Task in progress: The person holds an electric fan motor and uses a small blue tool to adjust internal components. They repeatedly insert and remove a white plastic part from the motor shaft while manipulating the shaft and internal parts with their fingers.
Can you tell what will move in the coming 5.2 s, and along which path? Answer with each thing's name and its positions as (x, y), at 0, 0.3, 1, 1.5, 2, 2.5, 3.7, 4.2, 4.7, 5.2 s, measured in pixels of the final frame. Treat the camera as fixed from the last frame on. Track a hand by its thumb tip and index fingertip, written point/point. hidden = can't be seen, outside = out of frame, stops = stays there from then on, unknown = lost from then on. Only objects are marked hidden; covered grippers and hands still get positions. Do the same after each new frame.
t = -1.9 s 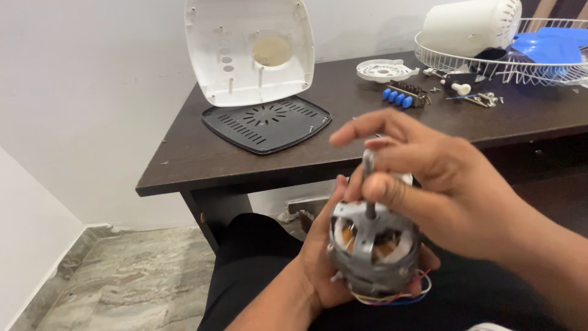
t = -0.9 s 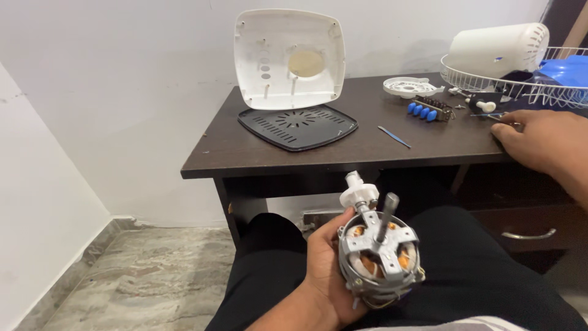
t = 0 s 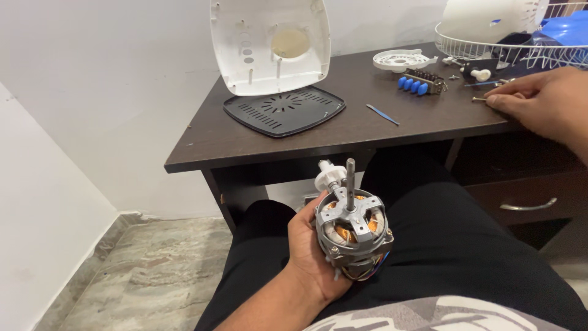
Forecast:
electric fan motor: (353, 230) (353, 231) (355, 233) (358, 229) (363, 234) (380, 254) stops
long metal screw: (481, 99) (483, 102) hidden hidden (432, 164) (451, 178) (407, 216) stops
left hand: (328, 191)/(353, 194) (332, 194)/(356, 198) (331, 197)/(358, 200) (335, 192)/(362, 194) (341, 193)/(366, 197) (357, 193)/(404, 217) (357, 208)/(388, 209) (358, 207)/(391, 213) (357, 215)/(399, 218) (355, 218)/(396, 219)
right hand: (493, 101)/(497, 98) (493, 100)/(503, 100) (546, 74)/(539, 86) (514, 143)/(494, 137) (427, 174)/(411, 155) (453, 190)/(450, 169) (426, 216)/(421, 208) (427, 215)/(420, 205) (431, 214)/(420, 206) (425, 220)/(418, 204)

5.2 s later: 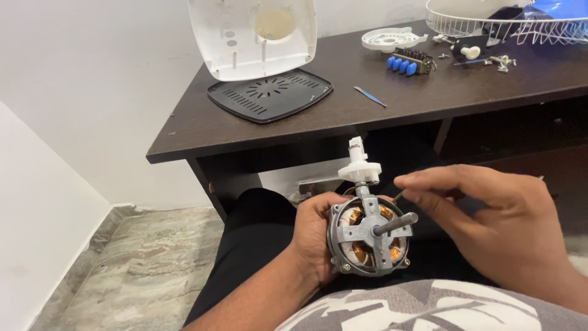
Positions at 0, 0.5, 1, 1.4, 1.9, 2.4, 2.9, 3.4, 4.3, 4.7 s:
electric fan motor: (369, 234) (364, 226) (368, 237) (370, 236) (374, 239) (378, 244) (377, 246) (378, 245) (388, 250) (389, 251)
long metal screw: (398, 196) hidden hidden hidden (412, 200) (418, 211) (417, 214) (420, 218) (427, 224) hidden
left hand: (344, 203)/(385, 202) (342, 198)/(367, 200) (348, 203)/(377, 207) (348, 200)/(373, 205) (351, 203)/(389, 206) (353, 205)/(398, 206) (354, 205)/(398, 208) (357, 203)/(395, 211) (369, 210)/(399, 217) (375, 214)/(402, 218)
right hand: (413, 201)/(406, 186) (408, 209)/(400, 193) (398, 211)/(395, 195) (403, 205)/(391, 189) (407, 215)/(426, 220) (423, 225)/(431, 207) (427, 233)/(429, 209) (422, 223)/(441, 228) (445, 235)/(457, 240) (441, 231)/(452, 236)

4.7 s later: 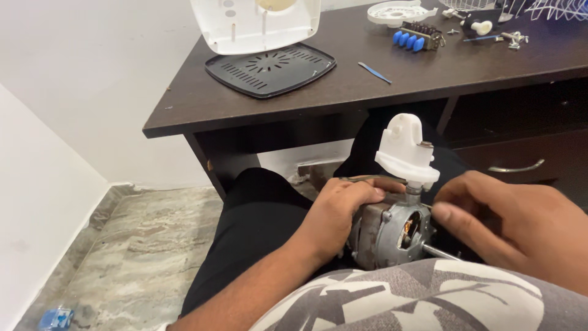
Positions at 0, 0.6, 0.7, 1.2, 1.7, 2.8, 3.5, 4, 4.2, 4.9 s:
right hand: (442, 212)/(453, 217) (430, 203)/(458, 227) (434, 205)/(451, 221) (439, 221)/(441, 204) (443, 229)/(445, 215) (442, 225)/(446, 218) (447, 225)/(449, 215) (446, 231)/(454, 218) (444, 227)/(448, 218) (443, 218)/(449, 218)

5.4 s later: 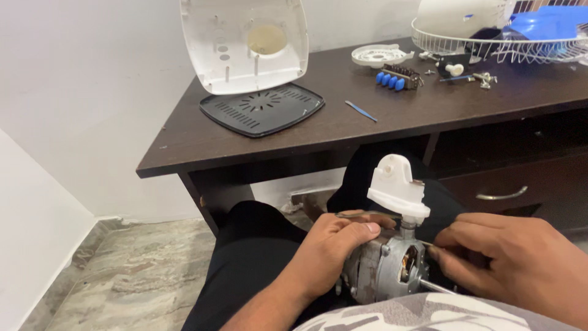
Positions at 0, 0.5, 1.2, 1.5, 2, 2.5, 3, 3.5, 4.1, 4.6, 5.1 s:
right hand: (440, 263)/(441, 250) (444, 265)/(448, 251) (449, 267)/(450, 253) (437, 249)/(455, 259) (439, 259)/(438, 248) (449, 265)/(447, 246) (434, 256)/(443, 245) (429, 246)/(439, 249) (432, 246)/(441, 251) (430, 246)/(438, 245) (439, 257)/(442, 247)

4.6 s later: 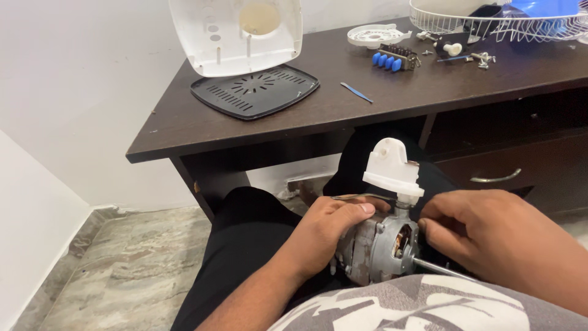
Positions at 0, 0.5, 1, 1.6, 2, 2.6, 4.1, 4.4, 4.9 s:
right hand: (422, 227)/(430, 226) (431, 237)/(434, 228) (432, 241)/(437, 233) (422, 238)/(429, 227) (423, 233)/(429, 222) (435, 238)/(432, 225) (421, 228)/(432, 231) (431, 239)/(431, 232) (425, 238)/(429, 231)

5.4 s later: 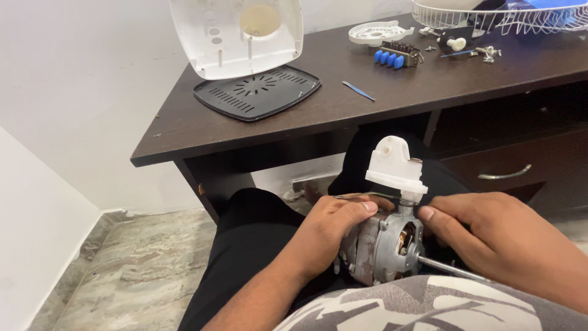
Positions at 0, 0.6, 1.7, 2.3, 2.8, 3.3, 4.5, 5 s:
electric fan motor: (382, 246) (381, 245) (381, 244) (382, 247) (381, 248) (384, 249) (350, 230) (331, 227)
left hand: (369, 207)/(392, 214) (369, 207)/(391, 213) (366, 205)/(389, 212) (368, 208)/(391, 214) (368, 209)/(390, 214) (369, 207)/(391, 216) (318, 204)/(346, 199) (304, 203)/(330, 195)
right hand: (432, 222)/(441, 237) (432, 217)/(444, 233) (429, 232)/(439, 223) (432, 233)/(434, 225) (420, 234)/(432, 221) (424, 229)/(426, 234) (451, 214)/(457, 192) (423, 227)/(442, 190)

